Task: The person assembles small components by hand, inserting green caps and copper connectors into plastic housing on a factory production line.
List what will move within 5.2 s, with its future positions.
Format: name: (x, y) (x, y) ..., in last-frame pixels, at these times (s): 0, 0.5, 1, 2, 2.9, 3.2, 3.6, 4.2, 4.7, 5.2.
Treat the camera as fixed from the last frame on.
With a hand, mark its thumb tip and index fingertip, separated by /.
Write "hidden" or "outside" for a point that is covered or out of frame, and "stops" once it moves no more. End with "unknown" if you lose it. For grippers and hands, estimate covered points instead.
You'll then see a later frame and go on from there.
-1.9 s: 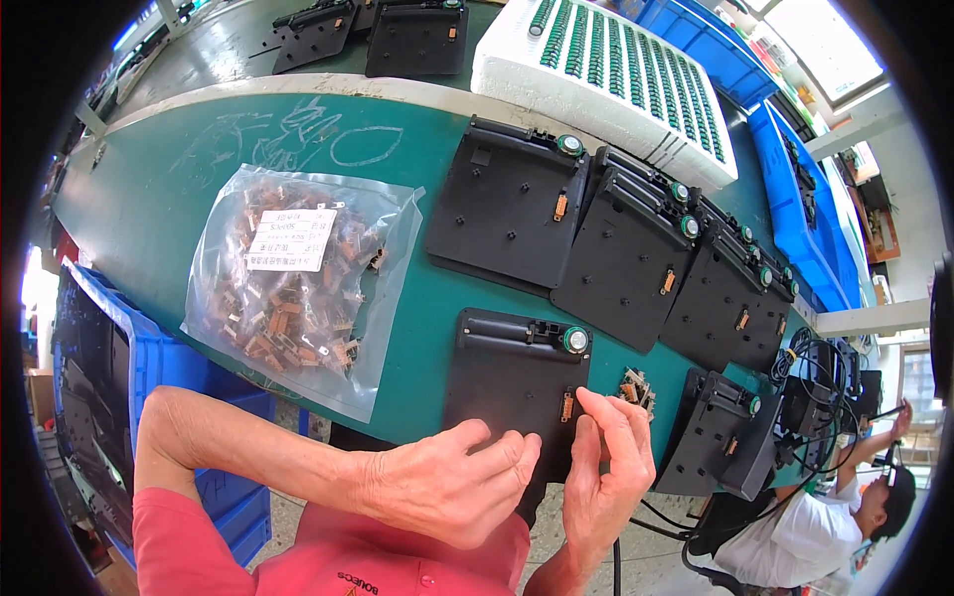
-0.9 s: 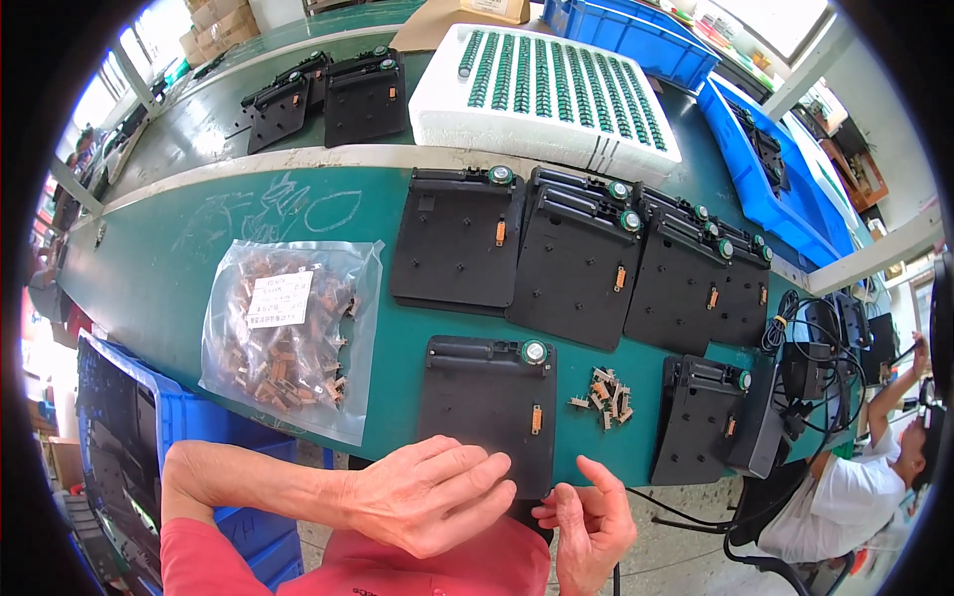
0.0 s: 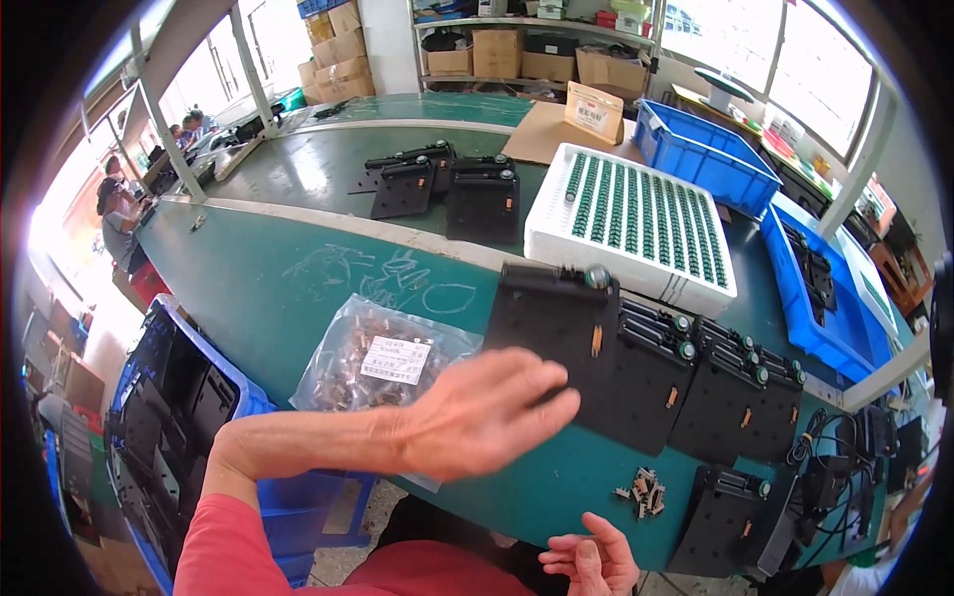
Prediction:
black plastic housing: (552, 335) (440, 190) (386, 172) (398, 190) stops
left hand: (526, 433)/(568, 398) (454, 246)/(475, 221) (380, 206)/(394, 186) (378, 225)/(394, 206) (425, 368)/(449, 350) (440, 360)/(458, 331) (413, 347)/(437, 305) (209, 413)/(200, 385) (230, 421)/(208, 383) (194, 409)/(192, 406)
right hand: (586, 540)/(584, 515) (580, 542)/(582, 517) (579, 543)/(577, 524) (573, 548)/(571, 534) (535, 542)/(530, 526) (536, 537)/(533, 521) (539, 545)/(533, 527) (544, 540)/(535, 522) (545, 539)/(538, 524) (536, 540)/(533, 522)

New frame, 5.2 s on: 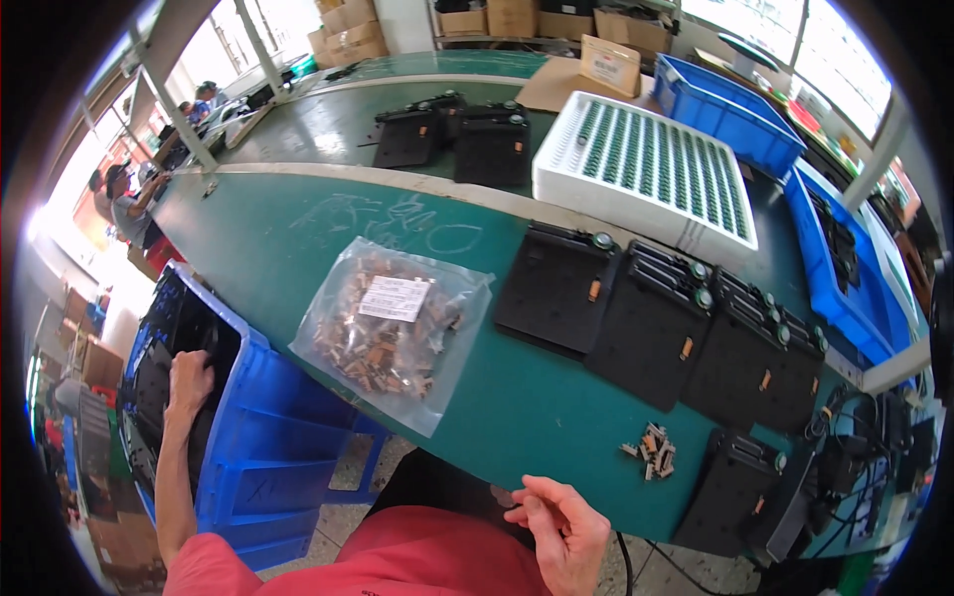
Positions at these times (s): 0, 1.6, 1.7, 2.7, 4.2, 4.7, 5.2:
round green cap: hidden (578, 137) (578, 137) (578, 137) (587, 127) (584, 389) (598, 416)
left hand: (201, 369)/(199, 366) (485, 404)/(512, 357) (484, 402)/(512, 356) (555, 134)/(566, 126) (583, 127)/(582, 123) (578, 392)/(601, 388) (585, 425)/(607, 410)
right hand: (534, 499)/(531, 479) (552, 500)/(594, 460) (550, 498)/(594, 459) (580, 481)/(600, 466) (582, 490)/(594, 482) (579, 486)/(596, 475) (583, 479)/(595, 474)

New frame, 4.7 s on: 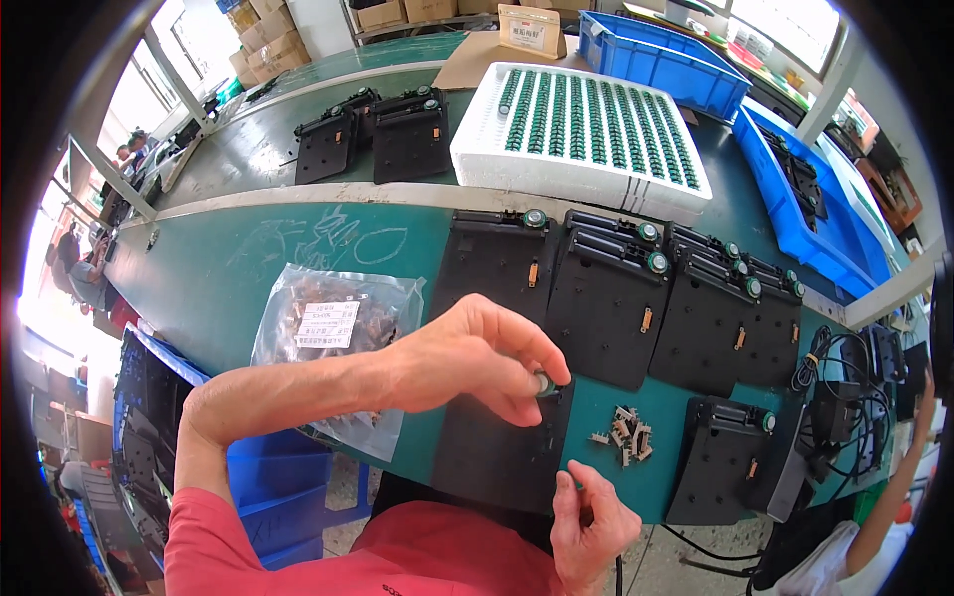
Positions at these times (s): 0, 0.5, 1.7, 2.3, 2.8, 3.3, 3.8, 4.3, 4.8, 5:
round green cap: (543, 383) (562, 409) (554, 380) stops
small copper connector: hidden hidden hidden hidden hidden hidden hidden (578, 454) (558, 451) (550, 455)
left hand: (533, 389)/(559, 380) (548, 423)/(570, 402) (536, 392)/(552, 371) (526, 376)/(550, 365) (531, 385)/(556, 377) (512, 414)/(552, 396) (505, 439)/(534, 430) (557, 466)/(587, 447) (544, 458)/(559, 447) (534, 466)/(556, 451)

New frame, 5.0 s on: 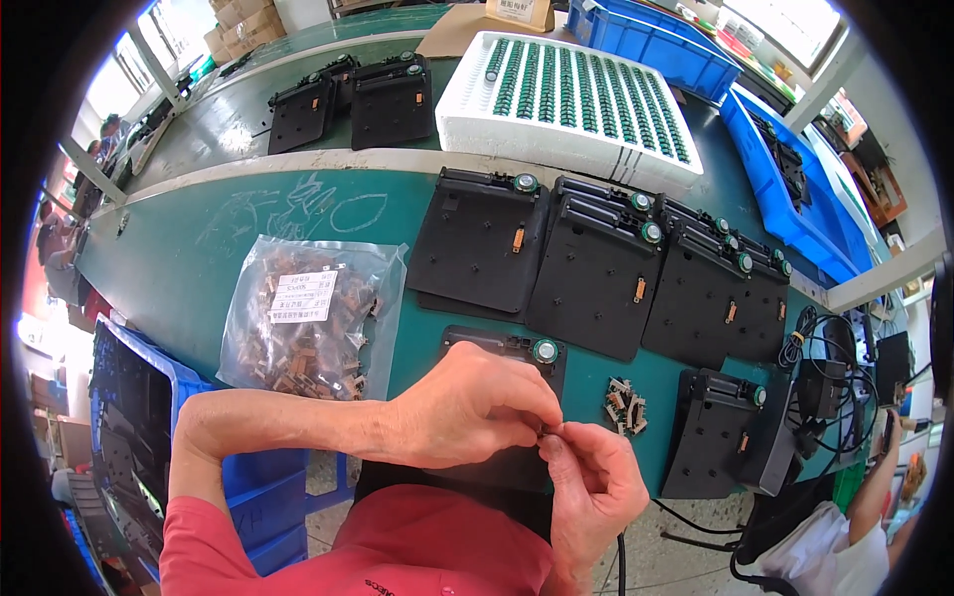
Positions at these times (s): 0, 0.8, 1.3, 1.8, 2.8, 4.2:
left hand: (527, 443)/(550, 426) (524, 433)/(548, 413) (516, 423)/(533, 411) (513, 425)/(533, 410) (496, 427)/(532, 410) (499, 112)/(512, 94)
right hand: (547, 442)/(567, 426) (546, 435)/(555, 424) (530, 478)/(553, 459) (529, 477)/(550, 459) (536, 476)/(552, 460) (556, 470)/(561, 463)

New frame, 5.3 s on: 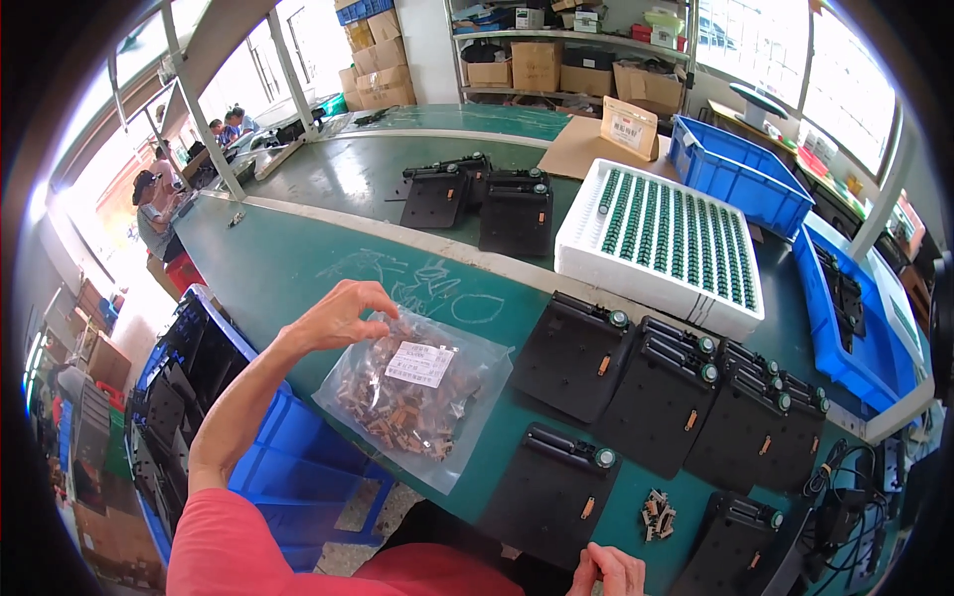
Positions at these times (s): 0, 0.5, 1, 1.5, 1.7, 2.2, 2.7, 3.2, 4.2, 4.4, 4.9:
left hand: (383, 332)/(393, 315) (392, 273)/(400, 253) (232, 391)/(226, 369) unknown
right hand: (593, 550)/(595, 548) (592, 549)/(597, 545) (586, 549)/(593, 543) (558, 566)/(581, 554) (552, 565)/(579, 548) (555, 556)/(570, 552) (552, 565)/(560, 563) (552, 547)/(541, 547) (528, 570)/(552, 559) (539, 562)/(560, 555) (540, 563)/(555, 557)

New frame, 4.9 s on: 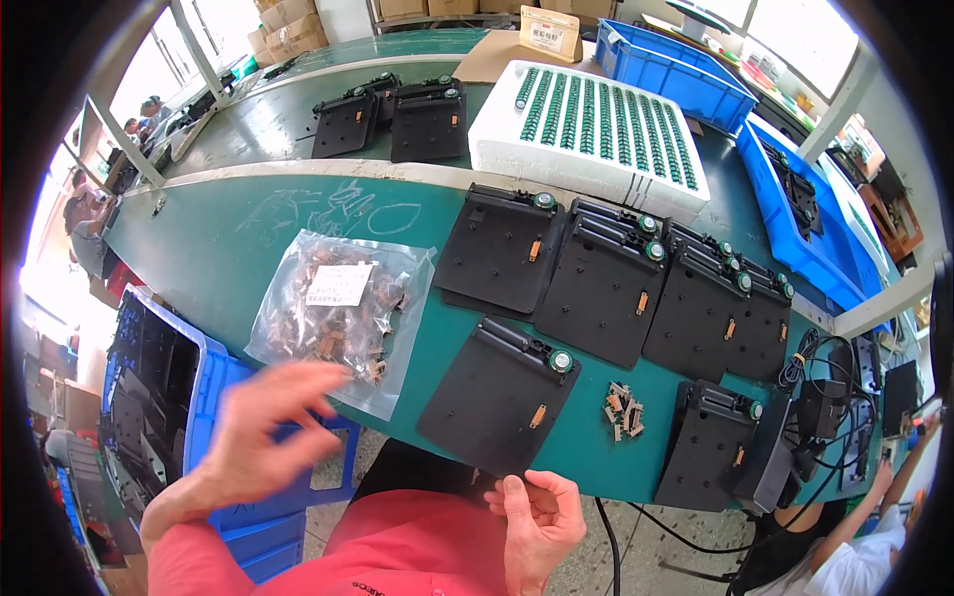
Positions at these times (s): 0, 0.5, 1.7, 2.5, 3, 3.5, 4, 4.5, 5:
black plastic housing: (499, 396) (496, 397) (503, 411) (318, 147) (324, 138) (328, 139) (331, 141) (318, 141) (318, 141)
round green cap: (560, 362) (560, 362) (542, 349) (345, 106) (344, 103) (349, 106) (351, 106) (334, 107) (334, 107)
small copper connector: (538, 417) (538, 417) (549, 409) (343, 140) (342, 131) (345, 134) (348, 134) (337, 133) (337, 133)
left hand: (317, 433)/(327, 373) (411, 490)/(433, 422) (449, 473)/(463, 493) (275, 182)/(277, 194) (287, 166)/(287, 176) (295, 164)/(293, 176) (303, 171)/(298, 184) (232, 189)/(229, 202) (185, 414)/(172, 397)
right hand: (507, 485)/(522, 476) (507, 488)/(517, 480) (550, 502)/(568, 483) (572, 457)/(582, 437) (576, 457)/(584, 440) (576, 460)/(585, 445) (580, 459)/(587, 445) (585, 449)/(592, 441) (574, 444)/(580, 433)

